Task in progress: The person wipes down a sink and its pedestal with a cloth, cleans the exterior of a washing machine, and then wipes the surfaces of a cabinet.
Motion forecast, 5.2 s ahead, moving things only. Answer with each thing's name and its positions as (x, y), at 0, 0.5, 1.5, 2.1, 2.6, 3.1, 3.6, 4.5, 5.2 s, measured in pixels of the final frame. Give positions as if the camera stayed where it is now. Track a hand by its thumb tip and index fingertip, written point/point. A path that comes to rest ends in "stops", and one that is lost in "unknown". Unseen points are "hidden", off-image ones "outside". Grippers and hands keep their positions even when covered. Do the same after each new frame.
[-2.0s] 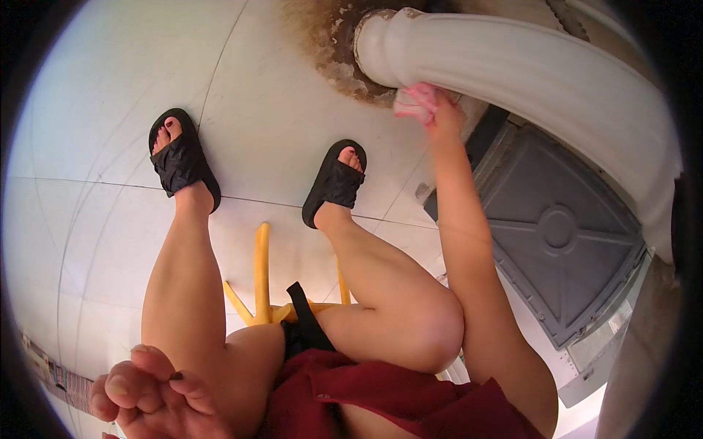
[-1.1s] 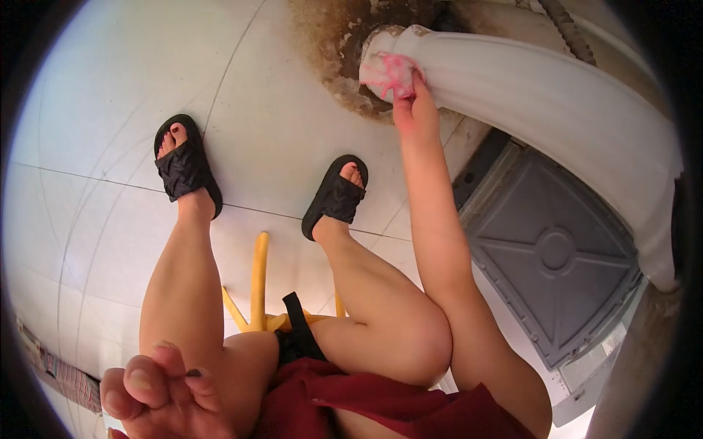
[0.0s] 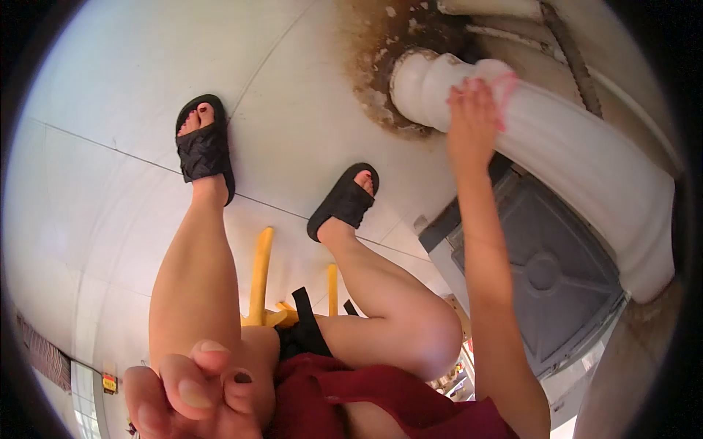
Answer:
white cloth with pink trim: (494, 92) (414, 65) (470, 170) (404, 113) (473, 148) (407, 123) (472, 265) (502, 401) (525, 411)
right hand: (458, 105)/(460, 89) (401, 95)/(405, 75) (448, 171)/(451, 160) (421, 113)/(426, 110) (475, 138)/(476, 132) (418, 128)/(422, 116) (482, 277)/(493, 248) (497, 405)/(509, 403) (525, 397)/(534, 397)

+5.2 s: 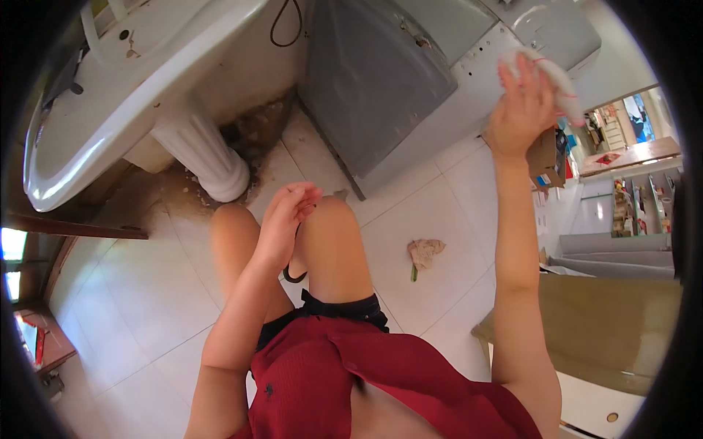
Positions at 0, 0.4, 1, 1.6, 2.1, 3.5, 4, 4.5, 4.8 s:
white cloth with pink trim: (552, 86) (411, 167) (367, 164) (434, 129) (371, 171) (404, 231) (390, 224) (420, 179) (391, 188)
left hand: (295, 189)/(310, 186) (262, 241)/(279, 236) (278, 247)/(295, 233) (331, 122)/(332, 121) (306, 109)/(305, 106) (372, 165)/(374, 164) (440, 171)/(427, 123) (443, 117)/(454, 93) (469, 132)/(461, 101)
right hand: (510, 91)/(501, 68) (400, 178)/(396, 168) (377, 161)/(371, 142) (424, 143)/(411, 125) (363, 181)/(357, 166) (427, 228)/(419, 210) (404, 229)/(404, 221) (416, 172)/(424, 170) (394, 188)/(390, 187)

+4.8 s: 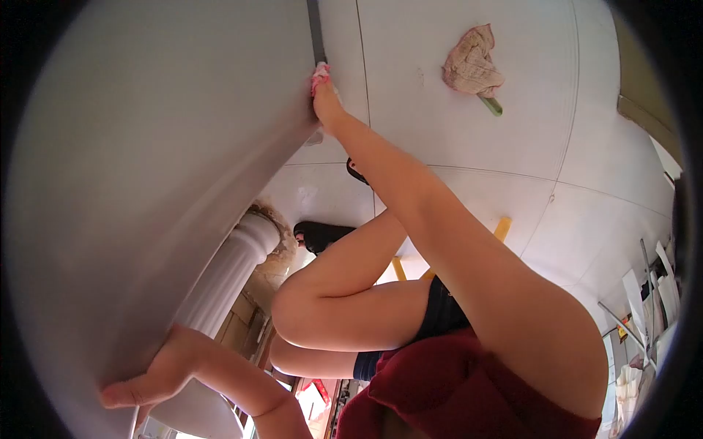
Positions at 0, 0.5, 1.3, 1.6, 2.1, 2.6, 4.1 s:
white cloth with pink trim: (320, 77) (308, 4) outside outside hidden outside hidden
left hand: (101, 383)/(88, 386) (99, 388)/(100, 396) (151, 361)/(132, 378) (150, 385)/(143, 379) (127, 382)/(114, 380) (114, 364)/(108, 345) unknown
right hand: (318, 78)/(320, 71) outside/(296, 8) outside outside unknown

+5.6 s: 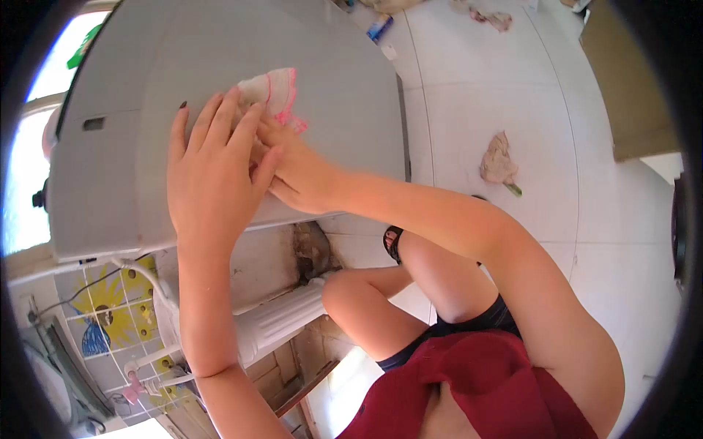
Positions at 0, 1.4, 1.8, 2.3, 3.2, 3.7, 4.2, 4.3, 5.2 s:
white cloth with pink trim: (270, 99) (367, 59) (410, 134) (383, 71) (413, 182) (419, 176) (380, 303) (350, 337) (333, 307)
left hand: (272, 161)/(256, 121) (374, 129)/(372, 100) (387, 133)/(387, 106) (394, 114)/(381, 88) (409, 147)/(398, 121) (406, 207)/(396, 179) (361, 314)/(349, 290) (332, 346)/(325, 320) (321, 308)/(325, 297)
right hand: (255, 186)/(230, 144) (365, 76)/(361, 62) (401, 136)/(401, 122) (374, 86)/(369, 75) (401, 180)/(404, 170) (432, 167)/(414, 163) (418, 304)/(383, 272) (394, 337)/(364, 313) (370, 279)/(370, 275)

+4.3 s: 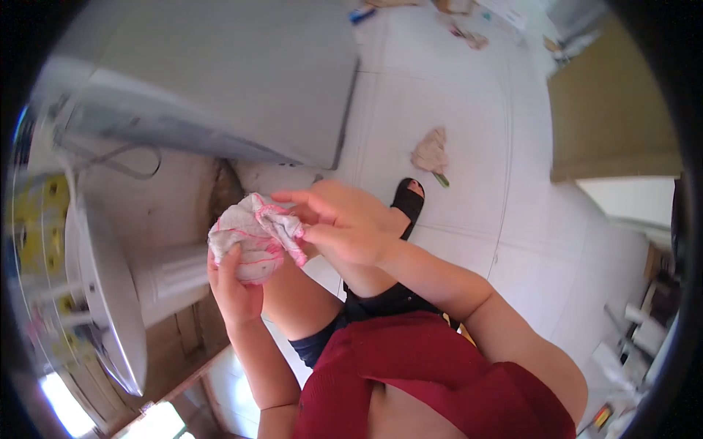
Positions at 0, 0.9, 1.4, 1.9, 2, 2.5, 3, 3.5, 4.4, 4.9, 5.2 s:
white cloth with pink trim: (256, 236) (241, 243) (163, 286) (76, 340) (78, 340) (61, 344) (66, 336) hidden hidden hidden hidden
left hand: (233, 249)/(232, 222) (228, 244)/(234, 233) (155, 286)/(162, 273) (77, 351)/(74, 330) (79, 350)/(75, 330) (65, 356)/(61, 338) (64, 326)/(59, 324) unknown
right hand: (305, 234)/(277, 202) (282, 229)/(283, 226) (247, 238)/(244, 228) unknown

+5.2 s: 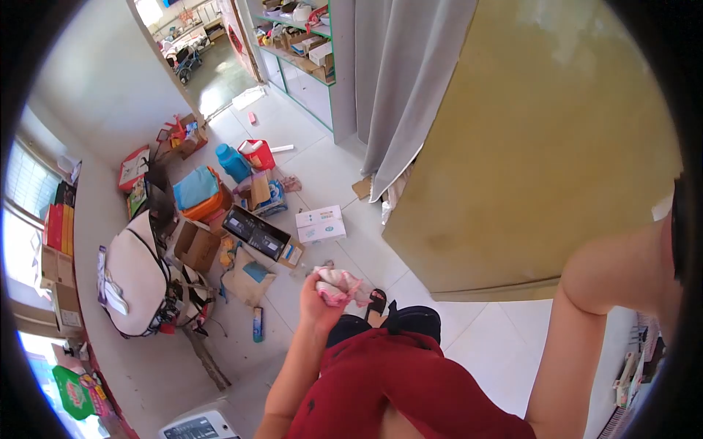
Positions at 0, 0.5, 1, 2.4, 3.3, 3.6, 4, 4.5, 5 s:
white cloth with pink trim: (338, 285) (378, 270) (463, 400) (499, 396) (439, 372) (360, 329) (307, 301) (275, 272) (260, 196)
small yellow plastic chair: (423, 426) (423, 426) (423, 426) (440, 408) (452, 399) (454, 370) (379, 288) (323, 216) (292, 139)
left hand: (316, 274)/(329, 268) (373, 245)/(386, 255) (487, 383)/(480, 395) (507, 382)/(505, 383) (437, 353)/(438, 355) (351, 309)/(352, 316) (291, 285)/(301, 286) (250, 268)/(261, 261) (241, 195)/(251, 189)

